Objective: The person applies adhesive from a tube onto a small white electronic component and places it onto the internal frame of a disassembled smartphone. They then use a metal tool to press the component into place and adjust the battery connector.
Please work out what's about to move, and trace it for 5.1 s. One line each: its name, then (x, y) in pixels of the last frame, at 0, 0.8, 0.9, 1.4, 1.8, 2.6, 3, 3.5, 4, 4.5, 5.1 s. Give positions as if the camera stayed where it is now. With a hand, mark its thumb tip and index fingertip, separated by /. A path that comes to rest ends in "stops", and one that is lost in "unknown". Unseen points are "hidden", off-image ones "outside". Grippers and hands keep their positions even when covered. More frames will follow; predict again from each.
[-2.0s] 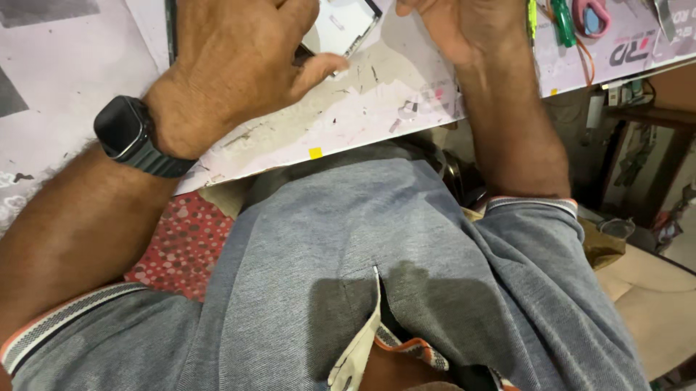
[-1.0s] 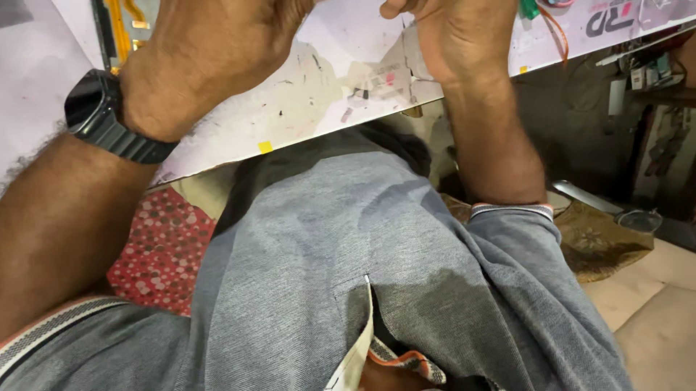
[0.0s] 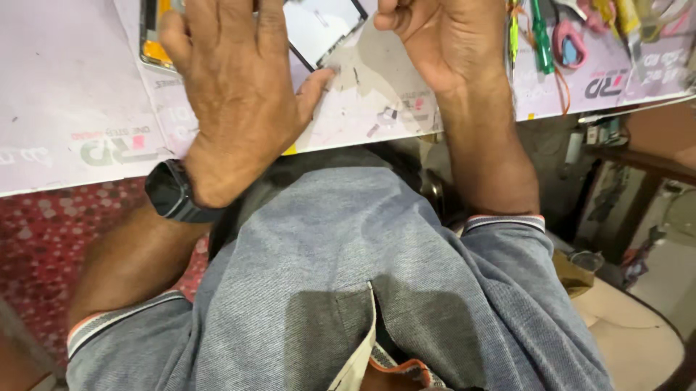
white phone battery with black edges: (320, 22) (320, 22) (320, 22) (327, 34) (313, 78) (290, 37) (285, 58) (284, 51) stops
yellow glue tube with blue nozzle: hidden outside outside outside (417, 13) outside (374, 18) (376, 17) (374, 28) (377, 27) (368, 41)
left hand: (310, 83)/outside (308, 66)/outside (310, 62)/outside (315, 65)/(291, 15) (288, 64)/(316, 32) (227, 8)/outside (203, 27)/(288, 17) (180, 29)/outside (183, 38)/(282, 7) (178, 38)/(278, 9) (180, 46)/(275, 20)
right hand: outside outside outside outside (450, 2)/outside (403, 3)/outside (369, 18)/(380, 14) (357, 30)/outside (353, 46)/(364, 12) (345, 39)/(367, 2) (342, 47)/(361, 12)

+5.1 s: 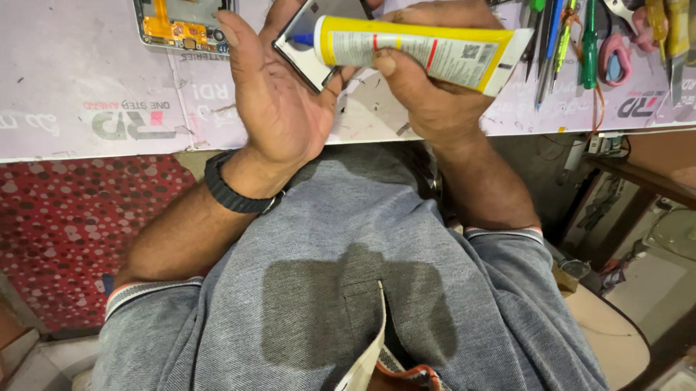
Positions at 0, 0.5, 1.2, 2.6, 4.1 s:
yellow glue tube with blue nozzle: (419, 51) (437, 36) (433, 41) (455, 17) (432, 78)
left hand: (215, 33)/(319, 13) (219, 30)/(317, 1) (220, 31)/(321, 4) (220, 39)/outside (226, 27)/(278, 22)
right hand: (388, 53)/(417, 20) (401, 44)/(426, 13) (402, 44)/(434, 12) (422, 26)/outside (400, 83)/(424, 57)

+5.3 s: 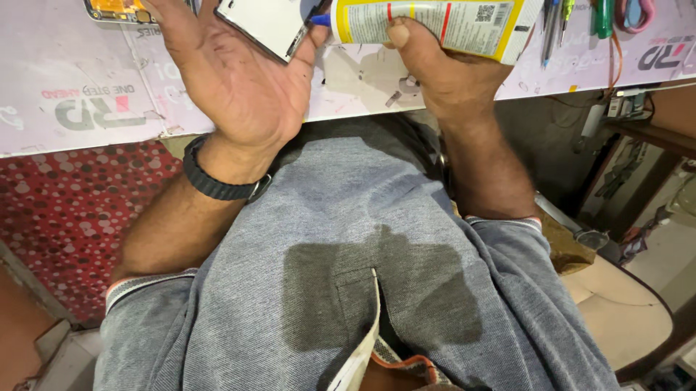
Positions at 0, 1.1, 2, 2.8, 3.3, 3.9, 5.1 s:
white phone battery with black edges: (269, 15) (280, 8) (273, 13) outside stops
yellow glue tube with blue nozzle: (430, 22) (449, 8) hidden (626, 55) (667, 28) (652, 8) outside
small white tube cap: hidden hidden outside outside hidden hidden (400, 12)
left hand: (158, 19)/outside (146, 28)/outside (152, 2)/outside (339, 49)/outside outside outside (445, 36)/outside
right hand: (396, 34)/(424, 3) (421, 8)/outside outside (676, 55)/(650, 32) outside (652, 28)/outside outside

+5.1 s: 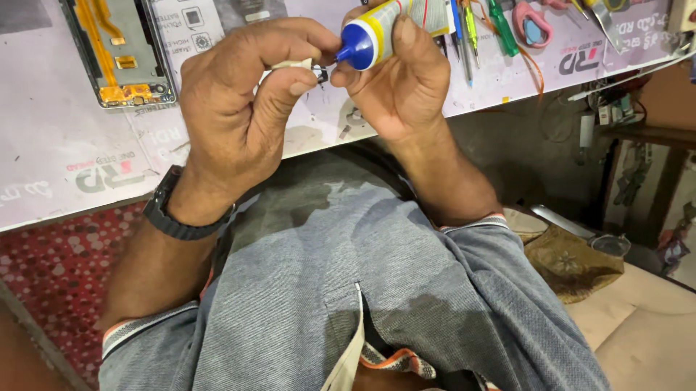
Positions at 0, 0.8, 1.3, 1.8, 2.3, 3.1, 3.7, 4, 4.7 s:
yellow glue tube with blue nozzle: (396, 24) (387, 27) (380, 30) (398, 32) (412, 41) (415, 55) (400, 53) (350, 51) (319, 51)
small white tube cap: (291, 67) (296, 65) (292, 63) (274, 64) hidden hidden hidden (251, 87) (236, 96)
left hand: (310, 76)/(305, 55) (320, 69)/(308, 58) (308, 69)/(307, 55) (294, 69)/(281, 70) (285, 58)/(288, 74) (278, 57)/(292, 76) (273, 58)/(279, 77) (260, 94)/(256, 80) (246, 105)/(234, 81)
right hand: (410, 27)/(375, 13) (401, 25)/(363, 22) (394, 26)/(357, 25) (397, 39)/(371, 22) (391, 56)/(391, 24) (375, 74)/(393, 30) (364, 72)/(378, 22) (355, 57)/(330, 33) (335, 52)/(300, 45)

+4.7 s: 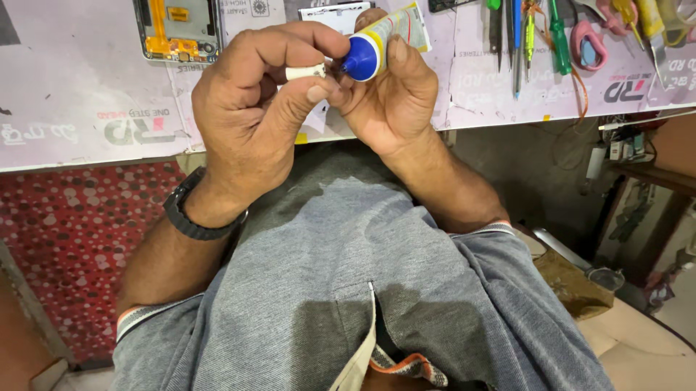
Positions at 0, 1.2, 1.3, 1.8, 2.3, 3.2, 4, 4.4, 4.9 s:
small white tube cap: (306, 72) (312, 70) (313, 69) (315, 71) (318, 72) (316, 72) (311, 70) (311, 72) (329, 78)
left hand: (323, 83)/(313, 56) (328, 81)/(324, 59) (328, 79)/(323, 61) (331, 80)/(326, 64) (334, 81)/(327, 63) (331, 81)/(329, 63) (328, 77)/(322, 68) (324, 83)/(322, 67) (348, 91)/(345, 69)
right hand: (404, 44)/(367, 30) (405, 48)/(366, 41) (405, 46)/(366, 41) (407, 49)/(368, 41) (407, 49)/(369, 39) (409, 51)/(375, 35) (410, 52)/(379, 34) (411, 52)/(375, 38) (417, 52)/(377, 37)

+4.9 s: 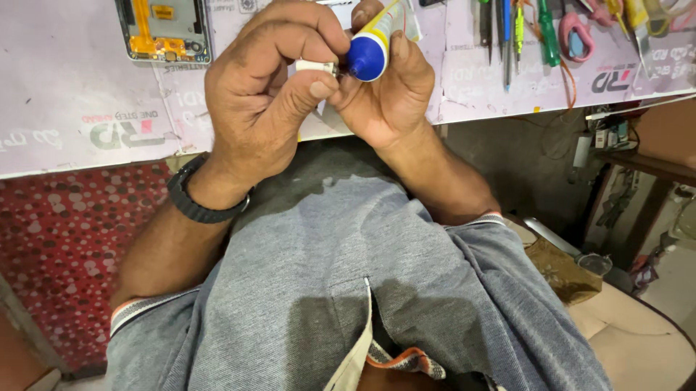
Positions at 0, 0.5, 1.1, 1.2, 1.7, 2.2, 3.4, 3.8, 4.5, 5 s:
yellow glue tube with blue nozzle: (382, 38) (384, 35) (382, 38) (382, 38) (383, 39) (400, 34) (421, 44) (341, 47) (324, 43) (325, 45)
small white tube cap: (315, 66) (336, 62) (336, 59) (336, 60) (334, 59) (320, 58) (291, 70) (258, 99) (247, 100) (251, 95)
left hand: (335, 79)/(331, 56) (356, 78)/(354, 50) (356, 71)/(351, 44) (359, 72)/(352, 48) (359, 70)/(348, 45) (352, 67)/(329, 45) (316, 79)/(302, 51) (284, 109)/(266, 77) (272, 107)/(257, 78) (275, 105)/(265, 76)
right hand: (405, 38)/(364, 23) (412, 33)/(367, 26) (408, 34)/(365, 22) (407, 35)/(365, 23) (411, 36)/(370, 24) (419, 41)/(384, 17) (394, 79)/(388, 23) (361, 55)/(316, 44) (346, 44)/(301, 45) (347, 47)/(302, 43)

